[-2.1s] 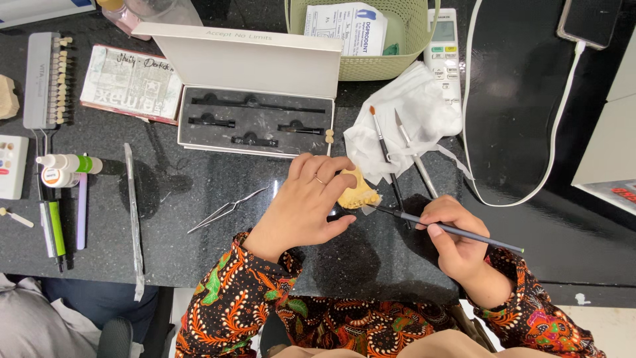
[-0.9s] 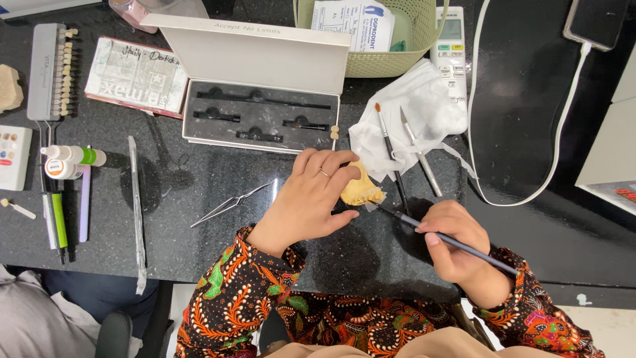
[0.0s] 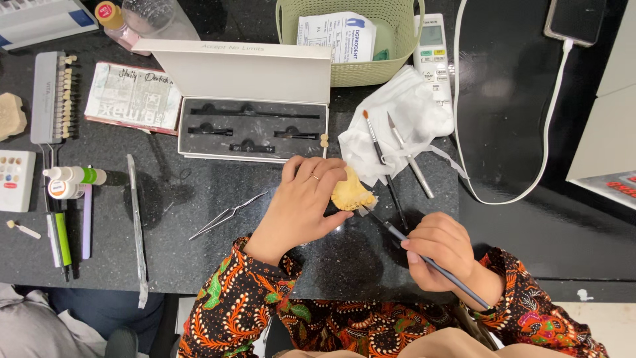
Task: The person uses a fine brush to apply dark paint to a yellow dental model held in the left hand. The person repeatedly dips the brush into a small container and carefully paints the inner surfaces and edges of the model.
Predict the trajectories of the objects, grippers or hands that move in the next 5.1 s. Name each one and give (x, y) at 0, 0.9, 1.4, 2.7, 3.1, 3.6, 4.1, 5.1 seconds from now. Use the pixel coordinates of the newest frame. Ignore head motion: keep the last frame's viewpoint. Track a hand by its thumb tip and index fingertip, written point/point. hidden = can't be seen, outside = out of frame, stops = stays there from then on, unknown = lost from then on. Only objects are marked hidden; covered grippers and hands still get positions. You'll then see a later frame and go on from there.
yellow dental model: (351, 192) (349, 196) (352, 211) (321, 169) (308, 163) (361, 181) (403, 219) (402, 222)
fine brush with dark grey handle: (429, 262) (480, 215) outside (461, 130) (469, 130) (543, 185) (523, 307) (463, 298)
left hand: (348, 214)/(343, 174) (347, 219)/(343, 179) (347, 227)/(344, 191) (334, 194)/(296, 150) (323, 186)/(282, 138) (371, 227)/(333, 137) (362, 244)/(413, 154) (389, 263)/(411, 161)
right hand: (410, 243)/(409, 241) (455, 200)/(464, 192) outside (469, 132)/(467, 125) (472, 136)/(471, 125) (554, 166)/(539, 169) (535, 317)/(533, 304) (483, 331)/(487, 309)

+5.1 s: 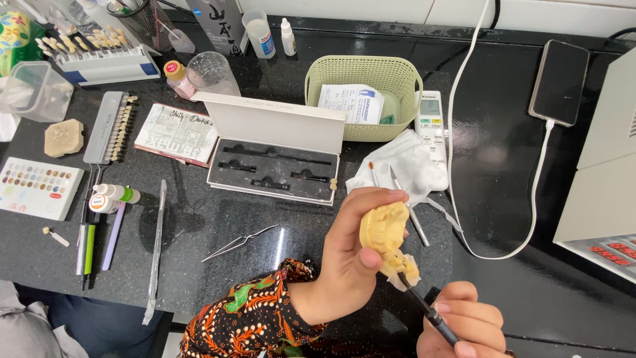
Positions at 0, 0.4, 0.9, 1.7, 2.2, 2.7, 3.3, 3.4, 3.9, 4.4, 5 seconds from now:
yellow dental model: (385, 237) (383, 239) (392, 248) (403, 251) stops
fine brush with dark grey handle: (443, 327) (449, 338) (466, 337) (453, 342) (457, 338) (457, 337) (457, 336) (457, 339) (466, 344) (462, 336) (471, 346)
left hand: (371, 258)/(396, 197) (376, 273)/(379, 193) (388, 301)/(372, 209) (398, 295)/(369, 214) (404, 301)/(374, 220) (407, 300)/(375, 220) (410, 305)/(370, 223) (409, 307)/(369, 224) (413, 307)/(369, 225) stops
right hand: (459, 357)/(464, 339) (457, 333)/(459, 333) (445, 309)/(478, 334) (466, 345)/(473, 342) outside/(475, 344) outside/(474, 344) outside/(474, 343) outside/(476, 346) outside/(481, 346) outside/(479, 344) outside/(485, 351)

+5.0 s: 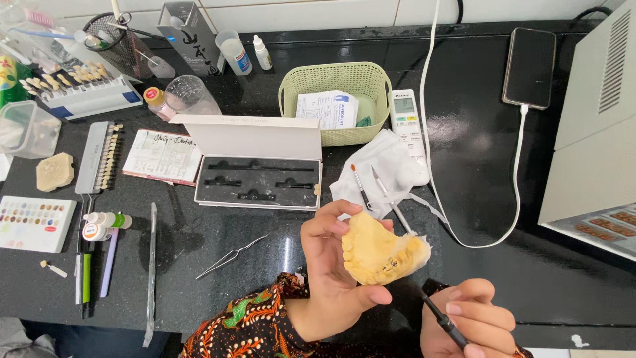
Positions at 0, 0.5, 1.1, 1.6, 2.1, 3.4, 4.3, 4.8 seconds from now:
yellow dental model: (378, 252) (377, 251) (379, 252) (381, 252) (384, 253) (391, 274) stops
fine brush with dark grey handle: (457, 336) (451, 330) (460, 328) (450, 328) (461, 337) (495, 326) (490, 336) (491, 333)
left hand: (386, 297)/(344, 225) (386, 298)/(342, 225) (385, 300)/(343, 226) (389, 299)/(346, 227) (399, 301)/(345, 231) (415, 308)/(349, 271) stops
right hand: outside/(471, 339) outside/(467, 334) (472, 351)/(476, 331) (468, 356)/(469, 334) outside/(471, 340) (534, 352)/(517, 324) (519, 349)/(519, 334) (523, 349)/(518, 332)

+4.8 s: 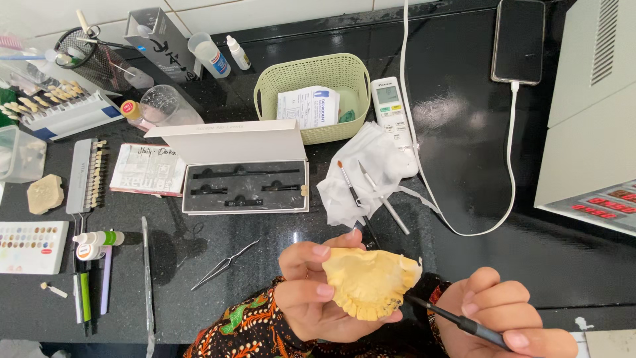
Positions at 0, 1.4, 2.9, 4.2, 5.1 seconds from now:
yellow dental model: (370, 281) (372, 283) (374, 281) outside (47, 295)
fine brush with dark grey handle: (484, 332) (484, 335) (483, 332) (183, 77) (431, 97)
left hand: (402, 315)/(323, 282) (405, 310)/(324, 287) (404, 311)/(328, 284) outside (53, 354)/(7, 254)
right hand: (517, 348)/(513, 330) (511, 352)/(514, 334) (519, 353)/(512, 333) (170, 91)/(177, 91) (424, 94)/(415, 96)

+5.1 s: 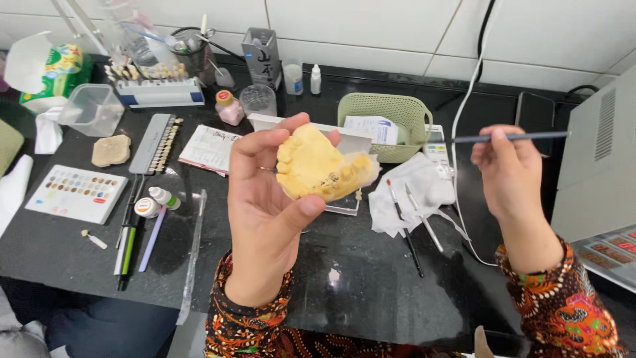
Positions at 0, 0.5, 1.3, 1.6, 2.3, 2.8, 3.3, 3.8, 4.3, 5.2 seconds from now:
yellow dental model: (318, 166) (421, 213) (447, 245) (452, 249) (453, 255) (456, 259) (458, 260) (460, 265) (459, 268) (455, 270)
fine brush with dark grey handle: (499, 137) (560, 193) (506, 319) (514, 319) (532, 298) (523, 288) (545, 298) (541, 286) (540, 283) (519, 334)
left hand: (324, 200)/(285, 138) (393, 191)/(433, 169) (423, 251)/(459, 200) (422, 254)/(461, 206) (424, 260)/(464, 218) (422, 260)/(467, 222) (430, 261)/(470, 225) (439, 256)/(473, 228) (443, 257)/(473, 231) (439, 261)/(472, 236)
right hand: (494, 134)/(485, 135) (550, 197)/(540, 188) (545, 339)/(536, 323) (558, 336)/(546, 321) (555, 304)/(530, 291) (547, 293)/(517, 293) (569, 301)/(541, 292) (564, 288)/(535, 287) (565, 286)/(536, 285) (552, 343)/(563, 333)

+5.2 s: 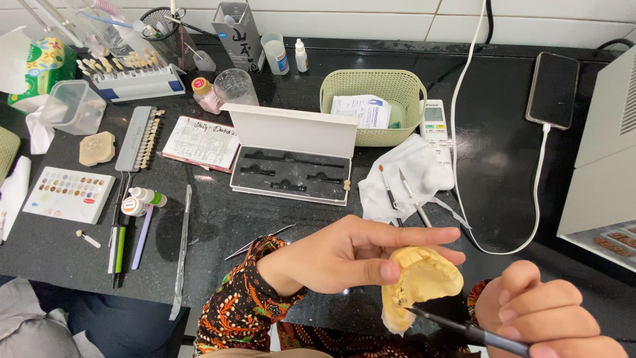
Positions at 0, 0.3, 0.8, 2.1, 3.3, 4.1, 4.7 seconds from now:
yellow dental model: (417, 280) (417, 281) (418, 285) (405, 242) (410, 251) stops
fine brush with dark grey handle: (497, 341) (511, 336) (504, 334) hidden (497, 344) (519, 334) (515, 339)
left hand: (397, 272)/(441, 238) (399, 274)/(442, 240) (404, 283)/(444, 247) (408, 283)/(410, 176) (408, 300)/(414, 184) (411, 292)/(421, 185) (411, 288)/(423, 187)
right hand: (533, 352)/(546, 341) (576, 356)/(560, 334) (559, 354)/(542, 335) unknown

